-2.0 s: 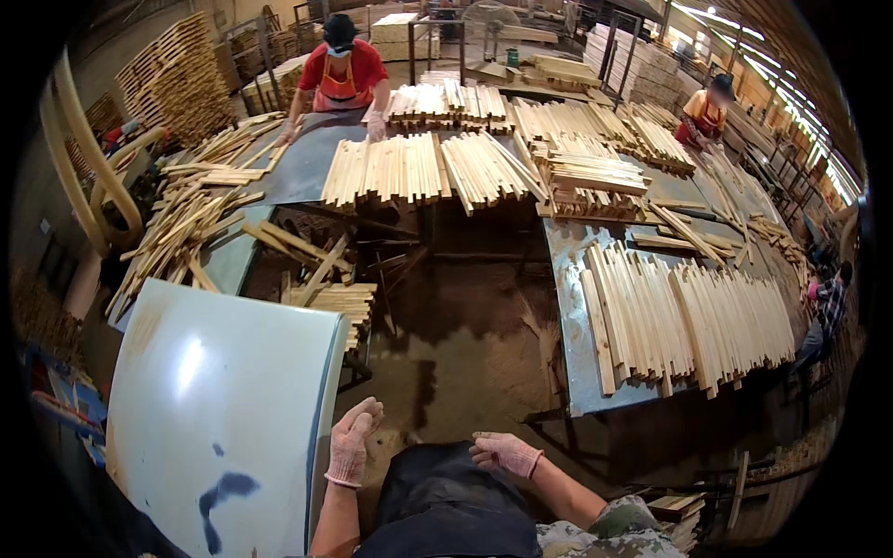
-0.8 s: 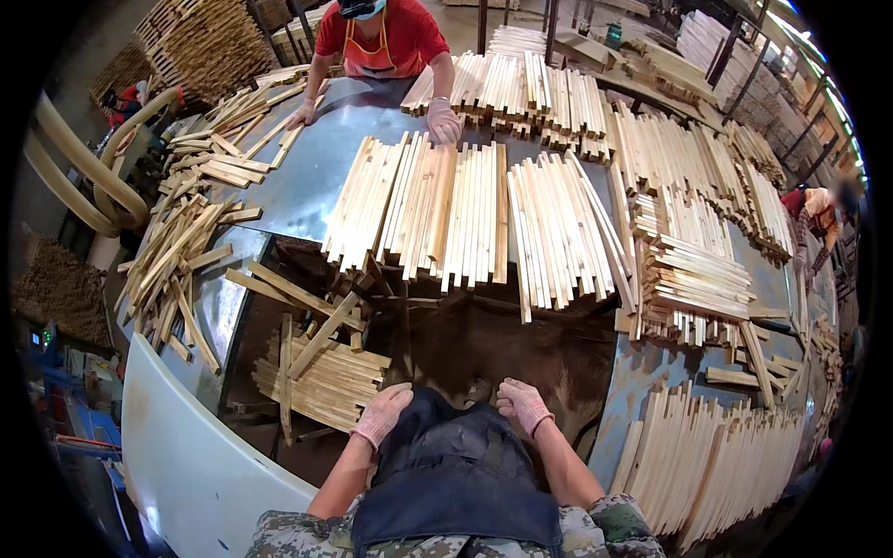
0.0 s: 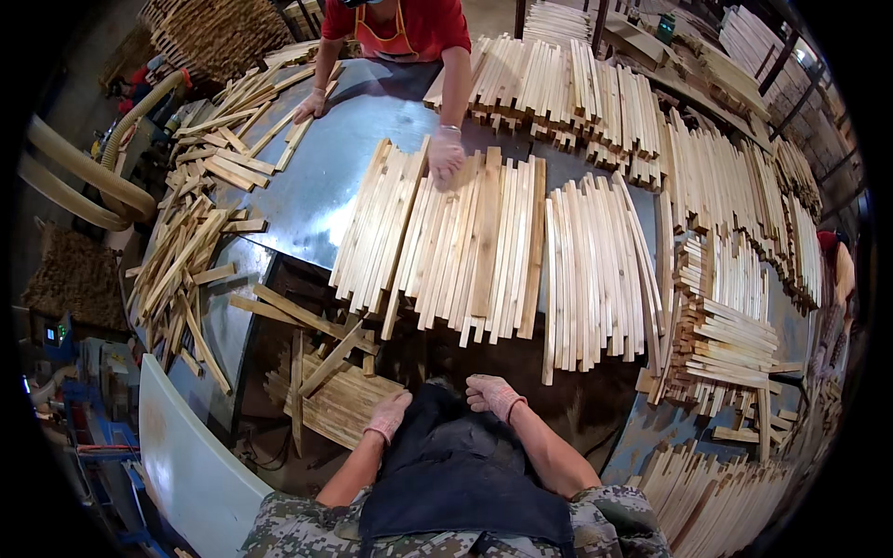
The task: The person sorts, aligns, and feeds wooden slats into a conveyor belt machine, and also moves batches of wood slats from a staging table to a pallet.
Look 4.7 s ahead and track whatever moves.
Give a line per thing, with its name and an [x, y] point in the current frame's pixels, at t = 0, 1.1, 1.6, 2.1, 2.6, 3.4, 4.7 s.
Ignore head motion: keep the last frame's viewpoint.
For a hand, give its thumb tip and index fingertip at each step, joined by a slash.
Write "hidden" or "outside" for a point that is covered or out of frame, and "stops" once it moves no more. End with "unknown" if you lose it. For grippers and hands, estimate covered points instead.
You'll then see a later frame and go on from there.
bundle of pale and brown wooden slats: [426, 234] [426, 234] [427, 230] [414, 219] [409, 217] [403, 251] [312, 344]
left hand: [408, 398]/[406, 396] [380, 321]/[379, 315] [358, 247]/[351, 250] [351, 231]/[347, 233] [351, 228]/[344, 218] [354, 260]/[344, 238] [280, 389]/[268, 365]
right hand: [467, 381]/[475, 383] [465, 349]/[465, 355] [499, 341]/[488, 349] [441, 341]/[429, 345] [464, 270]/[483, 259] [464, 318]/[452, 324] [433, 334]/[436, 333]

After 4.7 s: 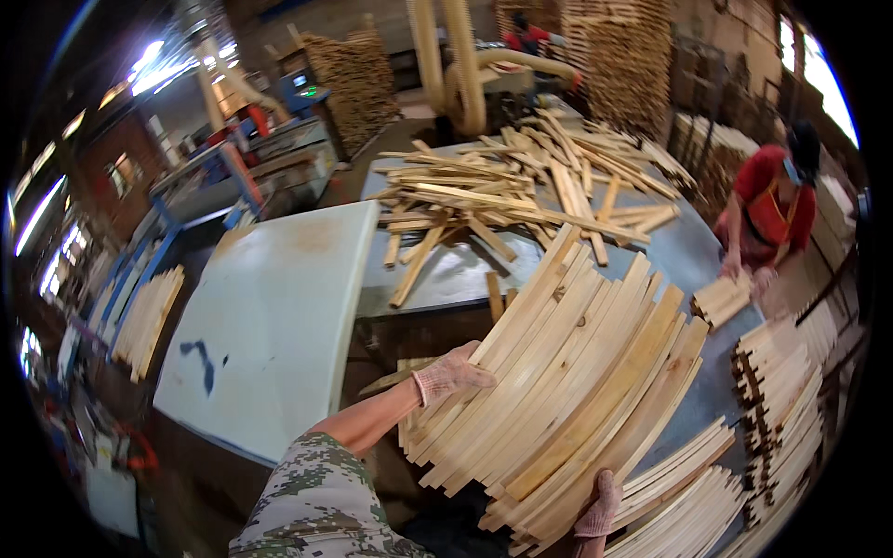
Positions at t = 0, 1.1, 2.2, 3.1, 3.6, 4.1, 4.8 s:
bundle of pale and brown wooden slats: [558, 391] [249, 407] [214, 339] [219, 344] [206, 341] stops
left hand: [496, 381]/[500, 354] [218, 403]/[223, 393] [200, 340]/[187, 326] [204, 356]/[202, 342] [213, 360]/[214, 345] [212, 356]/[206, 328] [193, 350]/[201, 335]
right hand: [609, 473]/[603, 472] [279, 428]/[306, 412] [232, 354]/[262, 352] [234, 273]/[242, 261] [212, 247]/[215, 230] [230, 335]/[246, 311] [226, 342]/[237, 317]

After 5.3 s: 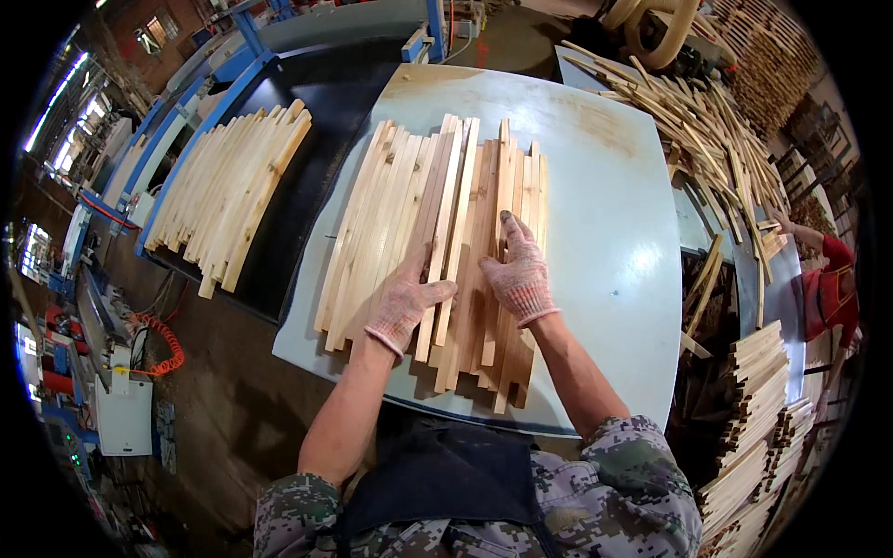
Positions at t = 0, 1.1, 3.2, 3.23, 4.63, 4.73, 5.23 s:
bundle of pale and brown wooden slats: [435, 251] [438, 243] [511, 239] [511, 239] [511, 239] [511, 239] [475, 245]
small bunch of wooden slats: [449, 237] [452, 228] outside outside hidden hidden hidden
left hand: [452, 287]/[431, 246] [455, 296]/[450, 264] [364, 424]/[357, 420] [364, 425]/[357, 420] [303, 425]/[324, 419] [285, 410]/[310, 403] [282, 325]/[307, 302]
right hand: [487, 256]/[508, 214] [437, 244]/[476, 212] outside outside [387, 522]/[379, 522] [384, 502]/[378, 502] [396, 333]/[447, 330]

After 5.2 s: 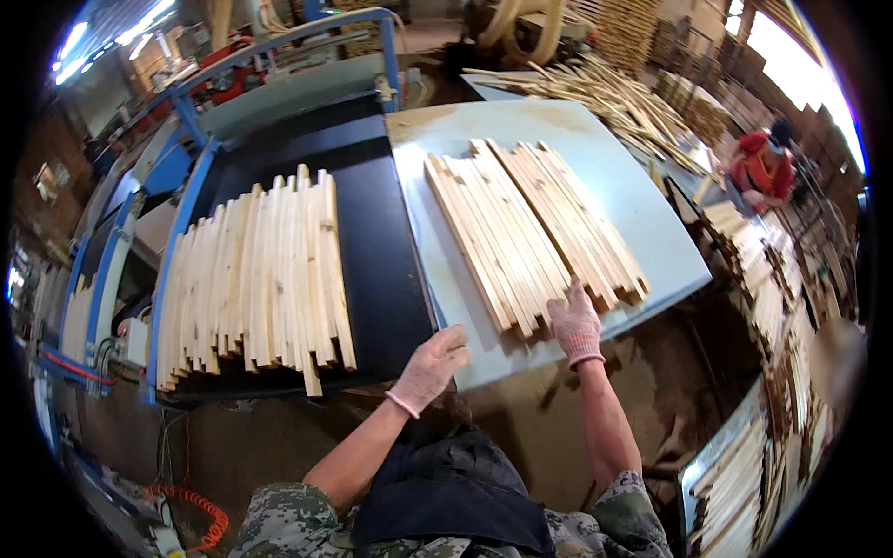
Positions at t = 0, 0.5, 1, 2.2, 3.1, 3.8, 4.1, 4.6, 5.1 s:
bundle of pale and brown wooden slats: [533, 230] [520, 232] [516, 230] [550, 210] [550, 210] [574, 241] stops
row of pale wooden slats: [495, 240] [471, 243] [469, 240] [375, 267] [347, 144] stops
left hand: [465, 354]/[459, 329] [463, 324]/[446, 300] [463, 330]/[448, 302] [350, 385]/[348, 373] [220, 361]/[227, 356] [144, 351]/[120, 352] [140, 357]/[121, 349] [168, 404]/[175, 395] [322, 441]/[340, 434]
right hand: [548, 304]/[575, 281] [524, 301]/[540, 276] [542, 278]/[547, 245] [404, 255]/[426, 257] [524, 228]/[529, 219] [479, 243]/[485, 215] [452, 238]/[463, 220] [431, 279]/[451, 255] [430, 318]/[447, 293]

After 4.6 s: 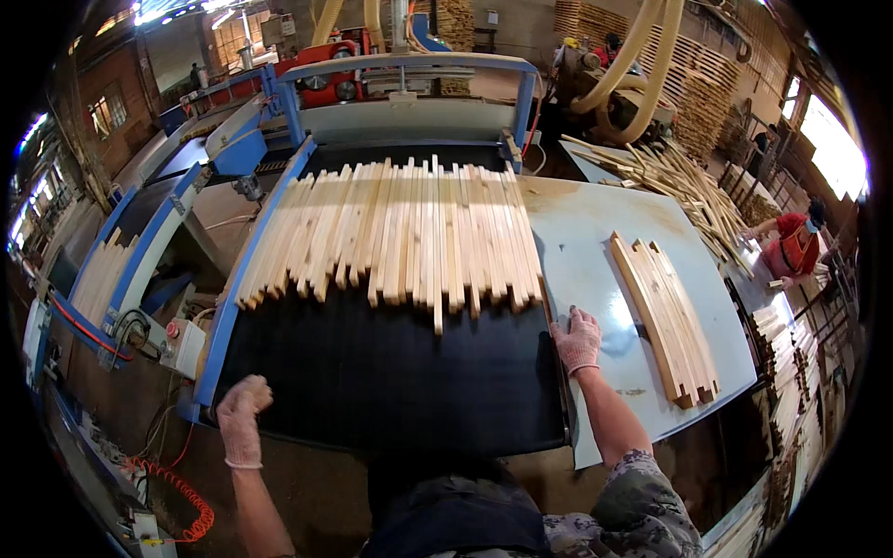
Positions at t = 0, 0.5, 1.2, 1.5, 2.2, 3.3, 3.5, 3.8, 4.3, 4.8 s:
bundle of pale and brown wooden slats: [666, 318] [666, 318] [666, 318] [666, 318] [666, 318] [655, 308] [651, 309] [626, 314] [608, 321] [610, 320]
left hand: [251, 390]/[259, 381] [449, 459]/[465, 454] [531, 487]/[536, 485] [592, 512]/[593, 509] [600, 390]/[600, 380] [587, 372]/[584, 346] [592, 370]/[588, 342] [588, 354]/[580, 326] [590, 356]/[574, 324] [591, 353]/[572, 320]
right hand: [556, 325]/[575, 307] [554, 358]/[571, 339] [561, 469]/[573, 446] [615, 477]/[623, 461] [668, 415]/[674, 404] [677, 295]/[676, 308] [670, 297]/[670, 310] [641, 302]/[644, 316] [621, 310]/[628, 323] [621, 308]/[628, 316]

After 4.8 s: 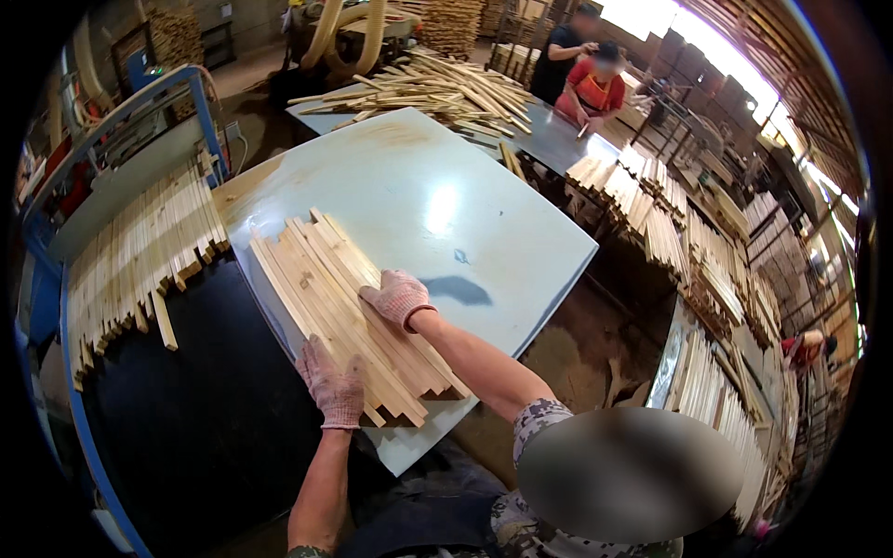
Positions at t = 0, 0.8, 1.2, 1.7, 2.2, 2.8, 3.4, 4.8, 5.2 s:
bundle of pale and brown wooden slats: [352, 318] [365, 305] stops
bundle of pale wooden slats: [700, 384] [700, 384] [700, 384] [700, 384] [700, 384] [691, 394] [692, 385] [670, 387] [679, 378]
left hand: [357, 360]/[313, 339] [468, 361]/[459, 333] [598, 381]/[593, 373] [625, 347]/[619, 347] [653, 365]/[645, 367] [657, 404]/[642, 401] [662, 385]/[652, 384] [641, 387]/[628, 382] [649, 387]/[635, 383]
right hand: [364, 290]/[387, 287] [549, 426]/[546, 428] [562, 483]/[562, 482] [576, 467]/[570, 473] [656, 453]/[657, 464] [681, 468]/[686, 473] [677, 465]/[679, 468] [668, 433]/[668, 433] [681, 427]/[677, 427]

